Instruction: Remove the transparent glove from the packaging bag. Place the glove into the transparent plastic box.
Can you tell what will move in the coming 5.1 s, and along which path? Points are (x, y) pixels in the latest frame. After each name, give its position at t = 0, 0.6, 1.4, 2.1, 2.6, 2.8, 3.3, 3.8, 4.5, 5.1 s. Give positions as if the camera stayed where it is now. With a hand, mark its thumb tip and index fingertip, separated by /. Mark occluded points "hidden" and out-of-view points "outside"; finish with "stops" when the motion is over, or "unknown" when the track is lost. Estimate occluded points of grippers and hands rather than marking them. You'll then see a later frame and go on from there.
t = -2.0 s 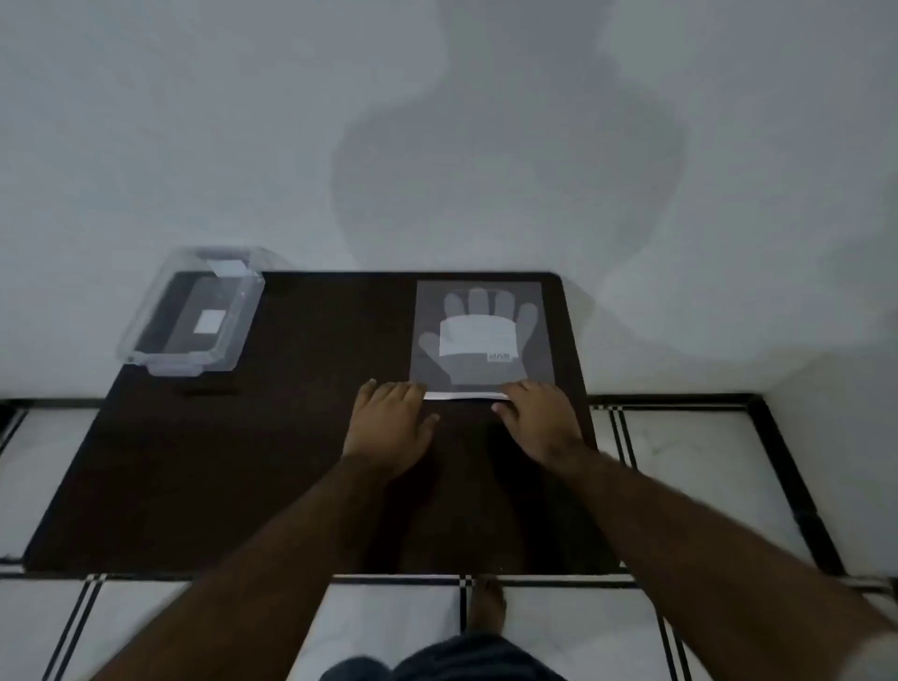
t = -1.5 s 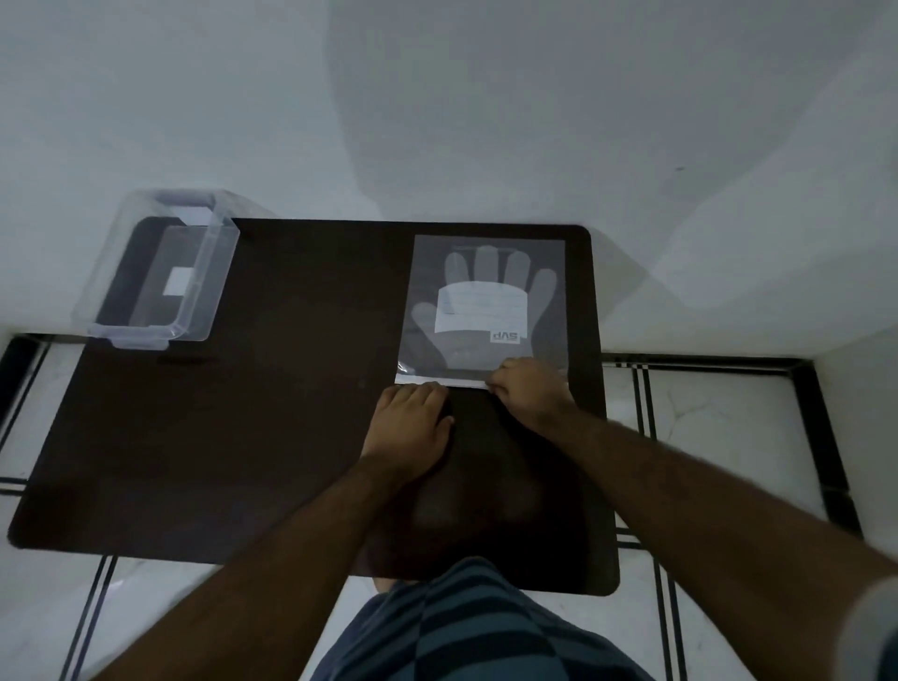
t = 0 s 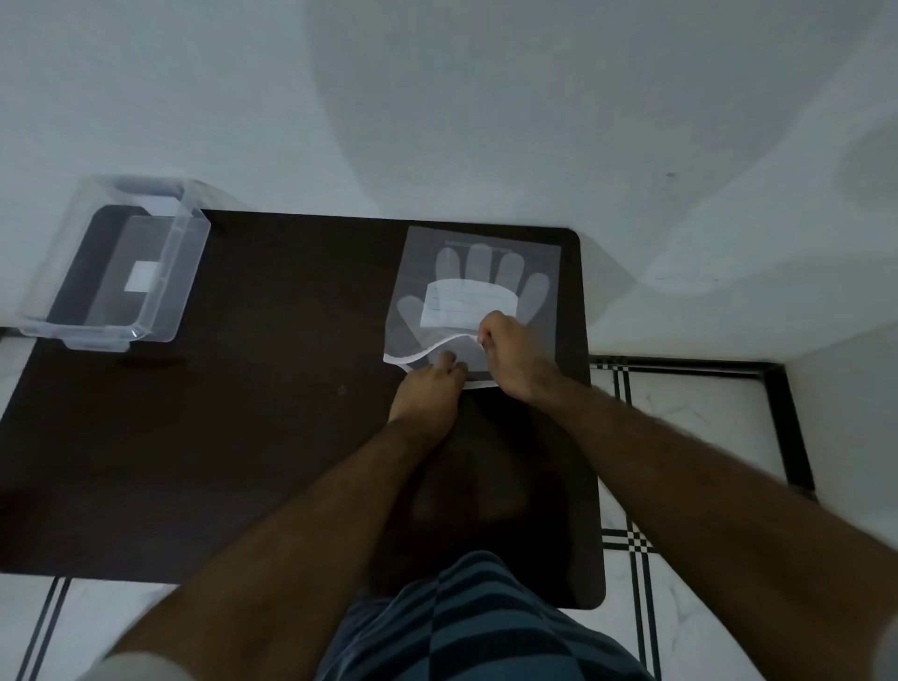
transparent plastic glove: (471, 310) (472, 306) (466, 335) (458, 399) (429, 456) (424, 470) (422, 473) (422, 479) stops
transparent plastic glove: (471, 310) (472, 306) (466, 335) (458, 399) (428, 458) (422, 473) (416, 482) (412, 493) stops
left hand: (456, 387)/(462, 366) (471, 361)/(472, 357) (463, 386)/(455, 383) (442, 477)/(436, 469) (417, 536)/(399, 533) (403, 551)/(391, 548) (378, 582)/(372, 510) (367, 606)/(357, 523) (331, 585)/(321, 518) (357, 547)/(362, 545)
right hand: (481, 340)/(480, 341) (487, 327)/(488, 329) (486, 335)/(490, 305) (481, 341)/(486, 307) (455, 376)/(458, 338) (441, 399)/(442, 360) (436, 547)/(445, 490) (415, 575)/(439, 512) (360, 564)/(372, 558) (379, 546)/(374, 549)

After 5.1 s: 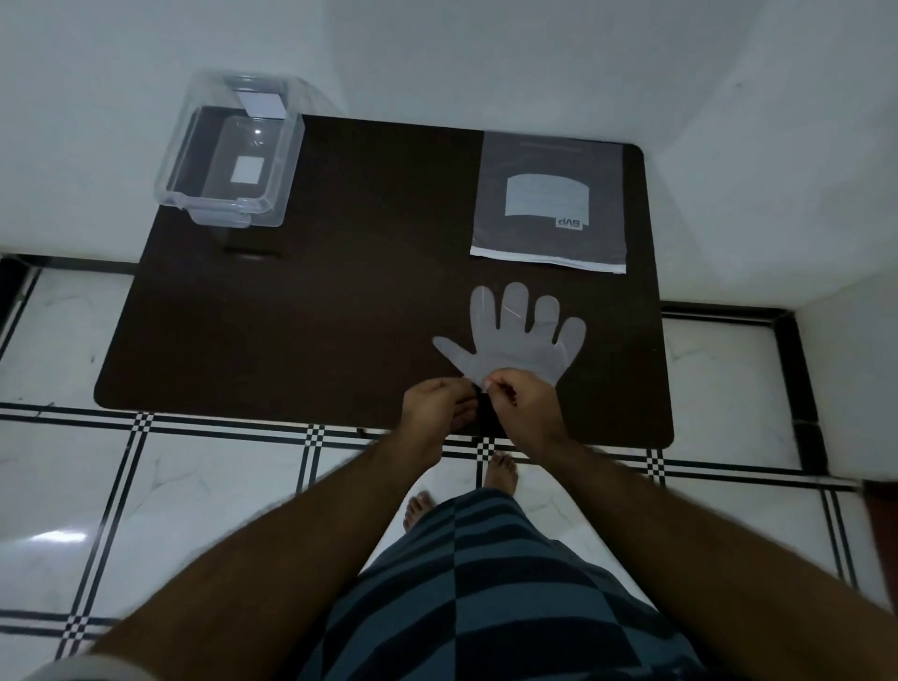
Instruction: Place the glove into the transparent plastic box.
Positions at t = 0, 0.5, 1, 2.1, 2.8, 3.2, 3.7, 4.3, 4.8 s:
transparent plastic glove: (515, 348) (517, 350) (517, 349) (515, 351) (523, 345) (531, 343) (565, 325) (669, 213) (707, 97)
transparent plastic glove: (515, 351) (516, 353) (516, 352) (513, 356) (508, 371) (510, 370) (513, 370) (511, 357) (511, 357)
left hand: (471, 385)/(471, 388) (472, 380)/(470, 376) (465, 379)/(464, 381) (480, 402)/(458, 385) (504, 397)/(512, 381) (507, 408)/(514, 392) (518, 408)/(533, 373) (612, 168)/(609, 99) outside
right hand: (491, 383)/(485, 388) (496, 403)/(500, 388) (502, 390)/(504, 395) (507, 381)/(510, 387) (543, 356)/(544, 359) (569, 344)/(569, 349) (615, 303)/(610, 307) (676, 133)/(670, 141) outside

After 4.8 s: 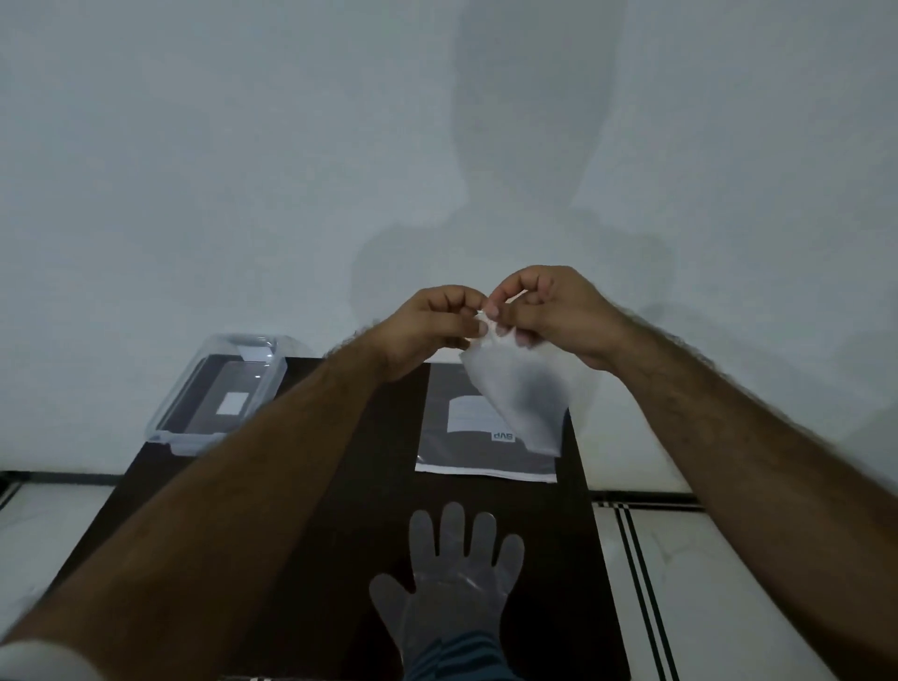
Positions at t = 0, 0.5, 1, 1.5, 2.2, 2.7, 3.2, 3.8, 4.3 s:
transparent plastic glove: (522, 386) (421, 357) (273, 356) (215, 324) (211, 334) (232, 379) (228, 391) stops
left hand: (483, 333)/(491, 322) (353, 321)/(351, 320) (194, 321)/(197, 316) (155, 286)/(159, 283) (156, 354)/(164, 354) (180, 407)/(189, 406) (184, 417)/(188, 419) (187, 421)/(177, 438) (172, 432)/(181, 436)
right hand: (492, 313)/(496, 309) (415, 318)/(417, 296) (267, 312)/(272, 304) (217, 279)/(211, 273) (216, 348)/(215, 345) (227, 405)/(228, 405) (224, 424)/(224, 429) (235, 422)/(230, 407) (230, 429)/(229, 413)

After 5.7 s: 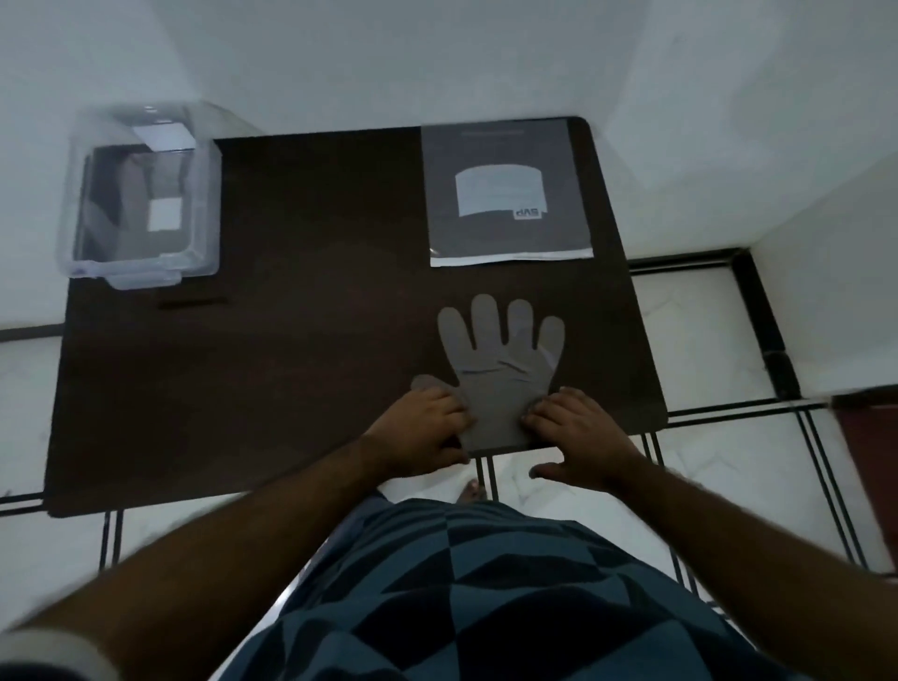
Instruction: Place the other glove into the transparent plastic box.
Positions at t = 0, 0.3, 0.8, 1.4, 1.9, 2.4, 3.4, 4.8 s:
transparent plastic glove: (498, 376) (512, 392) (434, 368) outside outside outside outside (6, 125)
left hand: (468, 452)/(473, 417) (465, 467)/(472, 452) (395, 347)/(404, 351) outside outside outside/(18, 152) (119, 244)/(129, 249) (174, 249)/(182, 255)
right hand: (538, 478)/(532, 428) (540, 454)/(529, 442) (470, 349)/(465, 349) (98, 45)/(90, 45) outside (120, 151)/(114, 150) (187, 243)/(183, 240) (195, 163)/(205, 158)

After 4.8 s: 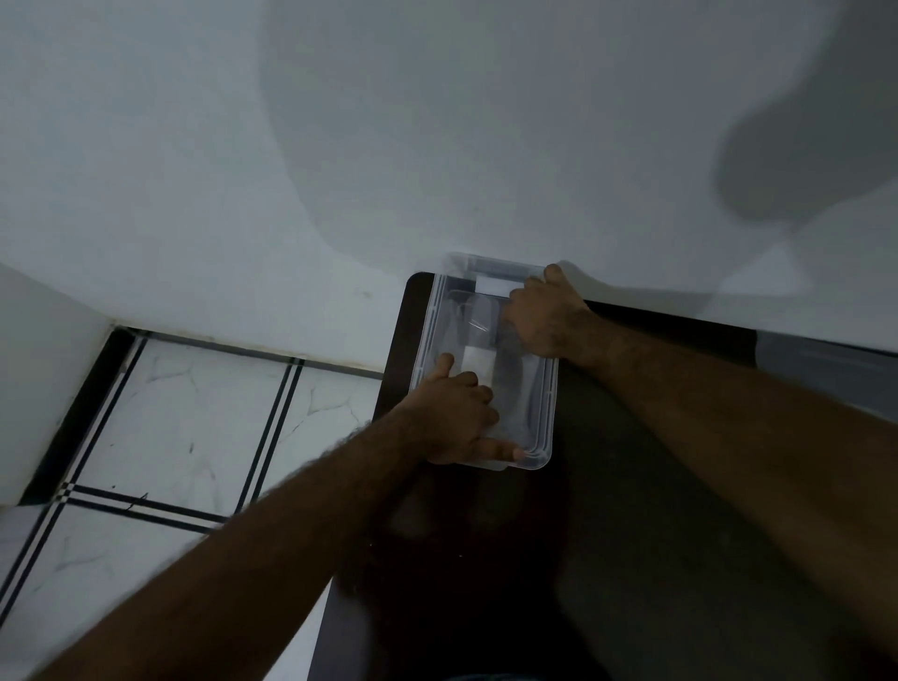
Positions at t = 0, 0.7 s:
left hand: (515, 453)/(480, 424) (501, 443)/(440, 405)
right hand: (521, 328)/(525, 320) (527, 376)/(533, 376)

